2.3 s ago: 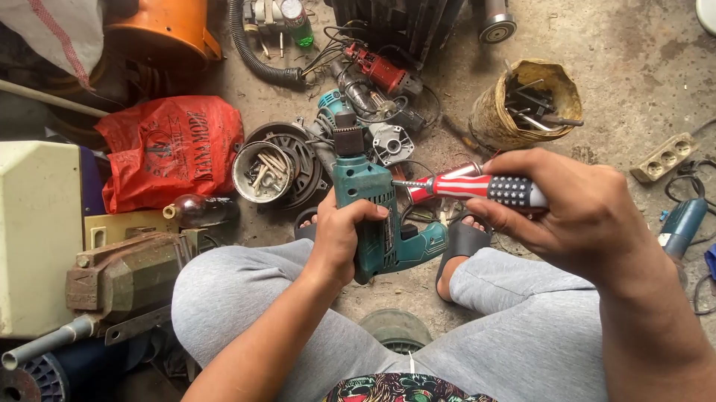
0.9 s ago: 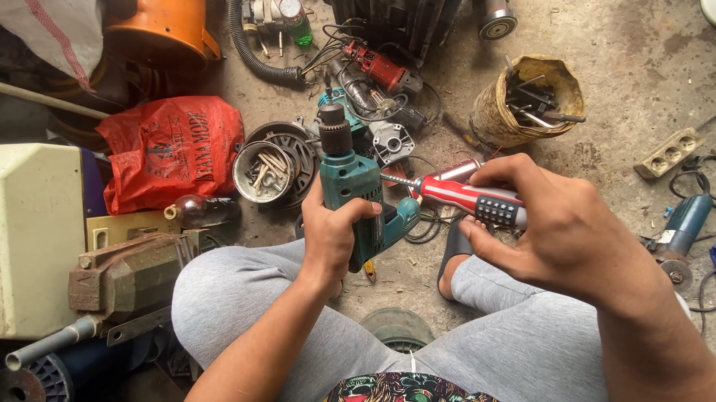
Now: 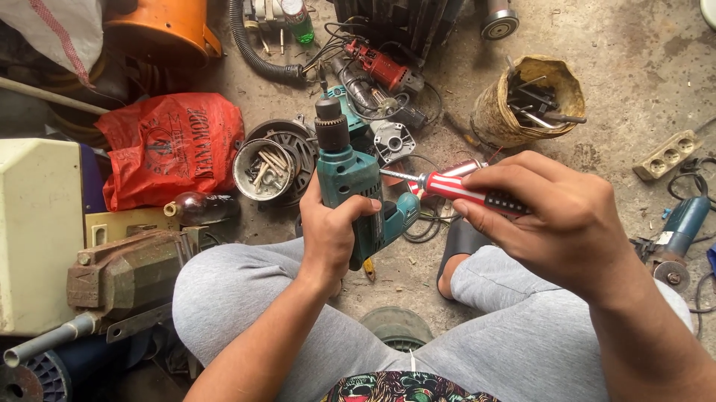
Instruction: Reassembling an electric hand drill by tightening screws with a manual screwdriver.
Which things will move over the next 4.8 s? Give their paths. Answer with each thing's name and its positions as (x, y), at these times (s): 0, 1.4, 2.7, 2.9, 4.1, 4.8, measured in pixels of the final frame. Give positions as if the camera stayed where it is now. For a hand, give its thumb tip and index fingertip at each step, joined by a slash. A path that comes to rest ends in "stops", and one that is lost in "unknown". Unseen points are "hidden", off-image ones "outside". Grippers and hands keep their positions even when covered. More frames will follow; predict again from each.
right hand: (464, 201)/(467, 179) (478, 209)/(474, 177) (479, 207)/(481, 163) (470, 208)/(470, 163) (459, 204)/(469, 171) (458, 198)/(465, 177)

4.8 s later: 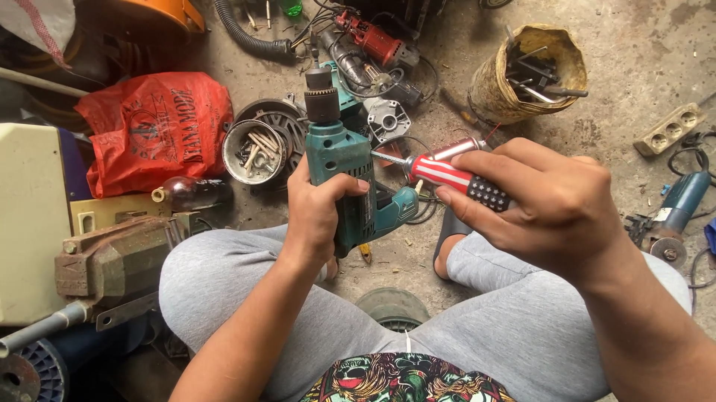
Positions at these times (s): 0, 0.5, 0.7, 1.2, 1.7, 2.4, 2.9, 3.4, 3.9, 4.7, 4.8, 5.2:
teal electric drill: (348, 176) (348, 179) (346, 176) (341, 178) (343, 177) (347, 176) (350, 180) (359, 187) (362, 188) (359, 167) (349, 167) (367, 153)
flag-patterned screwdriver: (447, 175) (447, 175) (441, 178) (442, 176) (445, 175) (442, 176) (447, 175) (451, 181) (456, 181) (527, 78) (564, 61) (435, 113)
left hand: (353, 187)/(351, 157) (356, 190)/(355, 156) (353, 188)/(349, 154) (351, 187)/(346, 151) (354, 187)/(347, 149) (357, 190)/(353, 149) (354, 191)/(352, 161) (355, 193)/(358, 170) (356, 195)/(359, 170) (317, 179)/(331, 111) (316, 182)/(345, 116) (339, 157)/(363, 133)
right hand: (451, 183)/(458, 160) (459, 192)/(461, 168) (448, 193)/(450, 164) (455, 192)/(457, 150) (450, 182)/(454, 161) (451, 185)/(451, 165) (468, 191)/(459, 153) (450, 194)/(456, 165) (447, 188)/(463, 167) (528, 90)/(555, 58) (562, 82)/(600, 53) (441, 152)/(447, 145)

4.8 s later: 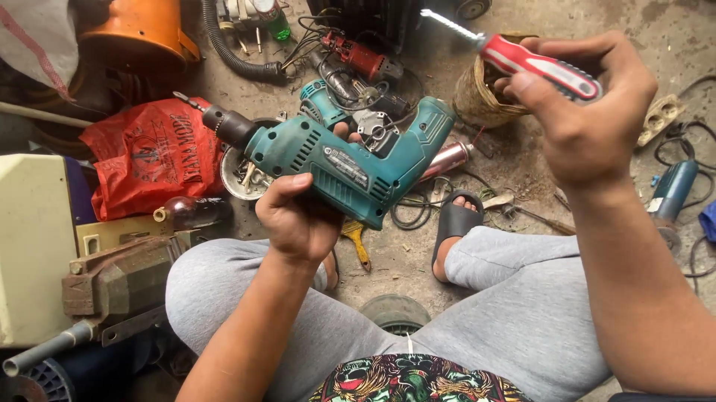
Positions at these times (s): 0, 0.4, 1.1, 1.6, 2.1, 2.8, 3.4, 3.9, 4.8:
teal electric drill: (336, 168) (352, 155) (350, 179) (325, 183) (310, 183) (307, 187) (297, 198) (300, 180) (305, 138)
flag-patterned screwdriver: (520, 60) (409, 113) (399, 130) (393, 167) (400, 154) (397, 180) (388, 220) (398, 214) (398, 217)
left hand: (304, 182)/(330, 122) (325, 158)/(349, 138) (303, 147)/(351, 135) (267, 150)/(323, 135) (248, 152)/(317, 119) (246, 163)/(325, 116) (234, 188)/(328, 114) (233, 148)/(299, 113) (321, 181)/(324, 119)
right hand: (521, 79)/(550, 52) (417, 148)/(421, 140) (413, 166)/(405, 158) (406, 240)/(387, 197) (413, 233)/(402, 186) (416, 268)/(409, 206) (408, 286)/(407, 243) (418, 276)/(407, 240) (361, 237)/(361, 216)

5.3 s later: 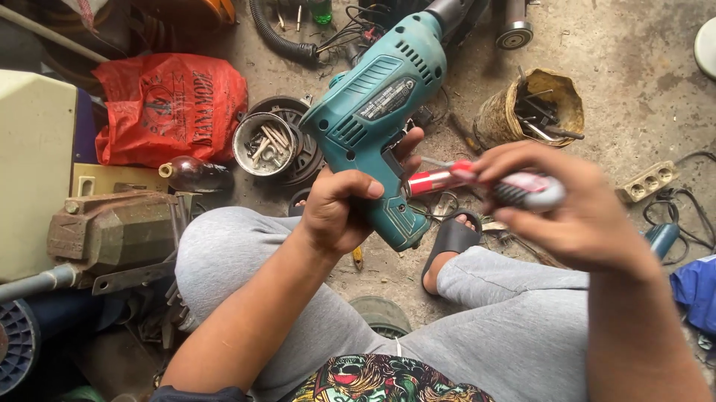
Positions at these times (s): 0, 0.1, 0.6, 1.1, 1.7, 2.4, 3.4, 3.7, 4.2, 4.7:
teal electric drill: (373, 123) (372, 123) (388, 133) (379, 132) (383, 136) (393, 139) (389, 138) (392, 135) (385, 133) (380, 129)
flag-patterned screwdriver: (498, 182) (542, 174) (536, 242) (536, 230) (516, 228) (516, 217) (503, 232) (498, 238) (493, 241) (493, 229)
left hand: (369, 196)/(386, 113) (368, 204)/(387, 110) (382, 209)/(403, 123) (380, 204)/(400, 121) (382, 203)/(399, 128) (390, 209)/(410, 141) (383, 206)/(398, 132) (388, 214)/(405, 133) (376, 213)/(399, 129) (374, 206)/(391, 122)
right hand: (496, 222)/(486, 183) (547, 204)/(554, 151) (535, 274)/(560, 219) (553, 263)/(575, 202) (498, 263)/(544, 199) (518, 237)/(554, 178) (510, 297)/(518, 239) (506, 269)/(527, 215) (499, 262)/(521, 225) (505, 253)/(519, 194)

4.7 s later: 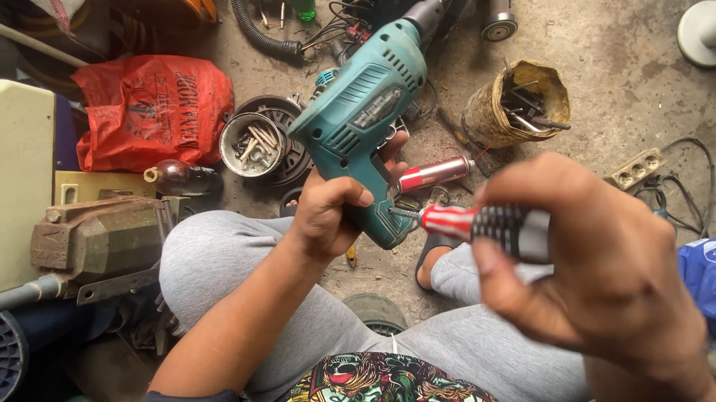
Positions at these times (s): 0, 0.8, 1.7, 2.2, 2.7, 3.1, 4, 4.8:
teal electric drill: (361, 125) (379, 137) (384, 136) (391, 145) (388, 145) (390, 144) (380, 138) (381, 135)
flag-patterned screwdriver: (472, 224) (484, 223) (524, 224) (475, 220) (514, 240) (506, 235) (483, 226) (489, 230)
left hand: (358, 204)/(373, 118) (369, 213)/(395, 137) (370, 212)/(396, 135) (375, 216)/(410, 153) (372, 216)/(410, 150) (378, 217)/(411, 153) (368, 207)/(397, 139) (370, 211)/(396, 137)
right hand: (484, 248)/(496, 188) (488, 250)/(547, 175) (590, 245)/(557, 188) (557, 206)/(495, 200) (553, 253)/(559, 270) (547, 265)/(556, 228) (534, 276)/(510, 248) (483, 288)/(499, 244)

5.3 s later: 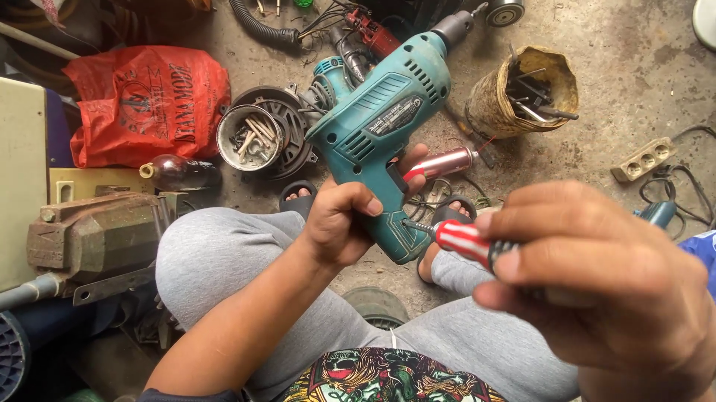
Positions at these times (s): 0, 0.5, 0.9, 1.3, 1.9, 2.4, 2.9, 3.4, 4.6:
teal electric drill: (376, 133) (377, 134) (380, 134) (377, 136) (371, 134) (388, 142) (380, 136) stops
flag-patterned screwdriver: (481, 246) (465, 250) (496, 230) (479, 239) (485, 268) (485, 250) (491, 232) (492, 214) (481, 256)
left hand: (365, 214)/(393, 132) (367, 213)/(394, 135) (367, 214)/(398, 135) (366, 214)/(394, 136) (365, 208)/(387, 130) (372, 222)/(406, 146) (365, 215)/(393, 138) (369, 215)/(402, 140) (366, 216)/(400, 140)
right hand: (473, 297)/(510, 264) (515, 276)/(490, 265) (461, 250)/(520, 172) (490, 292)/(499, 232) (519, 334)/(500, 317) (495, 297)/(498, 249) (505, 238)/(507, 206) (492, 233)/(528, 155) (470, 305)/(524, 303)

